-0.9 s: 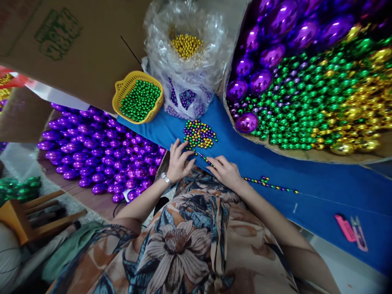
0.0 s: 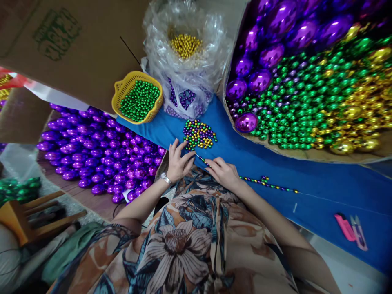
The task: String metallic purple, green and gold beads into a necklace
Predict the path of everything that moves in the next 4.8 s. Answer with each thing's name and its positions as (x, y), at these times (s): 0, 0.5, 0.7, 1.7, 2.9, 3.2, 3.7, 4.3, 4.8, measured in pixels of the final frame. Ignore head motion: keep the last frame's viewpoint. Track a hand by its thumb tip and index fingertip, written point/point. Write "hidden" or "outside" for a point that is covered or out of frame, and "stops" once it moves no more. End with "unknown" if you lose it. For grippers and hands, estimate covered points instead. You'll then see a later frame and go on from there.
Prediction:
strand of small purple, green and gold beads: (265, 182) (265, 182) (265, 182) (265, 182) (265, 182) (265, 182) (265, 182) (267, 181) (242, 172)
left hand: (192, 159)/(194, 153) (193, 159)/(193, 152) (192, 157)/(192, 150) (189, 158)/(189, 153) (193, 152)/(193, 150) (196, 150)/(194, 152) (198, 150)/(197, 152) stops
right hand: (207, 169)/(205, 161) (205, 167)/(203, 158) (205, 166)/(203, 157) (203, 168)/(200, 160) (206, 167)/(205, 155) (210, 169)/(210, 155) (216, 168)/(214, 156) (219, 170)/(217, 157) (269, 182)/(271, 175)

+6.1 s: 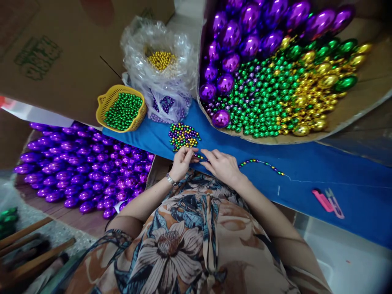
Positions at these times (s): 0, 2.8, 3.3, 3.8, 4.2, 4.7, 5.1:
strand of small purple, green and gold beads: (252, 161) (260, 157) stops
long beading needle: (199, 157) hidden hidden (297, 151) (287, 148) (288, 141) (293, 125)
left hand: (194, 150)/(193, 153) (302, 178)/(315, 167) (248, 159)/(258, 157) (253, 81)/(255, 78) (255, 78)/(255, 76) (264, 78)/(268, 69) (305, 85)/(306, 83)

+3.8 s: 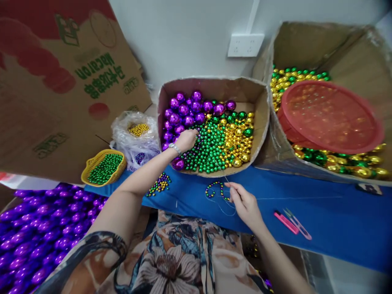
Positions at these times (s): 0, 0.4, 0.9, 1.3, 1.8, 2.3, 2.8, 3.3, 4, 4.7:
long beading needle: (227, 180) (224, 179) (222, 174) (222, 162) (222, 164) (230, 164) (239, 166) (229, 164) (240, 166) (231, 165)
small light purple bead: hidden hidden hidden (212, 142) (212, 145) (234, 171) (241, 172) (232, 173) (244, 174) (235, 174)
medium gold bead: hidden hidden hidden hidden hidden hidden hidden (222, 142) (248, 124) hidden
left hand: (195, 138)/(197, 136) (199, 135)/(200, 133) (202, 135)/(204, 130) (212, 141)/(214, 139) (212, 142)/(214, 143) (226, 139)/(228, 136) (242, 135)/(244, 129) (222, 140)/(222, 138) (247, 137)/(250, 132) (221, 133)/(224, 138)
right hand: (232, 190)/(225, 185) (229, 186)/(223, 183) (229, 182)/(223, 178) (230, 178)/(226, 173) (231, 178)/(226, 174) (235, 177)/(230, 172) (243, 179)/(238, 175) (235, 179)/(231, 175) (246, 182)/(242, 177) (238, 181)/(235, 177)

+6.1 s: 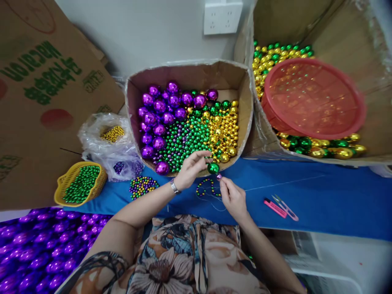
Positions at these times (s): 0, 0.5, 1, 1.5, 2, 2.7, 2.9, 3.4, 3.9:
long beading needle: (216, 171) (221, 165) (222, 160) (214, 165) (208, 195) (193, 183) (192, 181) (197, 179) (198, 178)
small light purple bead: (219, 176) (228, 178) (230, 178) (223, 178) hidden hidden hidden hidden hidden
medium green bead: (213, 168) (223, 170) (226, 169) (217, 170) (203, 196) (208, 195) stops
small gold bead: hidden hidden (216, 145) (209, 153) (200, 194) hidden hidden hidden hidden
large purple bead: (162, 168) (162, 168) (162, 168) (162, 168) (162, 168) (166, 168) (175, 160) (182, 157) (181, 158)
left hand: (208, 160)/(210, 154) (221, 149)/(223, 153) (217, 144)/(218, 143) (210, 154)/(210, 152) (199, 191)/(202, 190) (171, 172)/(170, 159) (175, 160)/(174, 151) (184, 155)/(180, 149) (184, 156)/(179, 150)
right hand: (222, 184)/(218, 180) (230, 187)/(225, 181) (232, 186)/(228, 180) (226, 186)/(222, 181) (212, 200)/(209, 196) (205, 195)/(200, 192) (205, 195)/(200, 191) (208, 194)/(203, 190) (208, 193)/(203, 189)

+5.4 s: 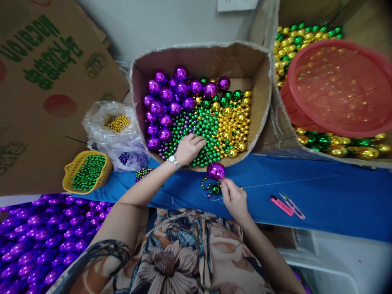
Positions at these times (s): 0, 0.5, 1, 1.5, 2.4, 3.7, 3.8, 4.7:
long beading needle: (211, 165) (206, 162) (207, 163) (205, 164) (212, 171) (333, 179) (348, 180) (329, 178)
large purple bead: (216, 171) (212, 171) (213, 172) (212, 174) (219, 179) hidden hidden hidden
small green bead: hidden (200, 152) (200, 154) (201, 157) (205, 165) (209, 210) (213, 189) (213, 189)
left hand: (205, 145)/(208, 145) (200, 148)/(203, 149) (200, 151)/(204, 150) (201, 156)/(205, 153) (205, 161)/(204, 164) (212, 218)/(214, 206) (205, 218)/(203, 207) (206, 194)/(213, 184)
right hand: (223, 184)/(219, 182) (220, 184)/(216, 181) (222, 184)/(218, 181) (221, 185)/(217, 183) (219, 183)/(214, 174) unknown

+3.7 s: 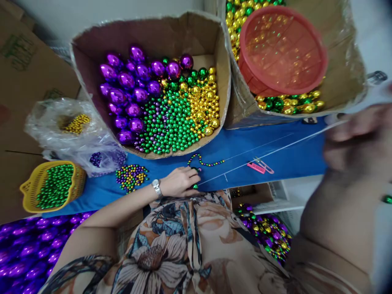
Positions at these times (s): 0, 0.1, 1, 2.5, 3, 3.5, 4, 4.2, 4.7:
long beading needle: (284, 131) (293, 129) (280, 130) (205, 149) (231, 135) (242, 136) (218, 145) (217, 142) (210, 143)
small green bead: (195, 187) (196, 168) stops
medium gold bead: hidden hidden hidden (187, 134) (215, 164) (255, 192) hidden hidden hidden
medium gold bead: hidden hidden hidden hidden hidden hidden hidden (200, 114) (197, 123)
left hand: (200, 193)/(199, 183) (194, 196)/(191, 187) (191, 175)/(196, 164) (185, 131)/(188, 127) (217, 169)/(220, 161) (250, 202)/(257, 195) (203, 120)/(206, 111) (205, 115)/(207, 108) (197, 120)/(199, 116)

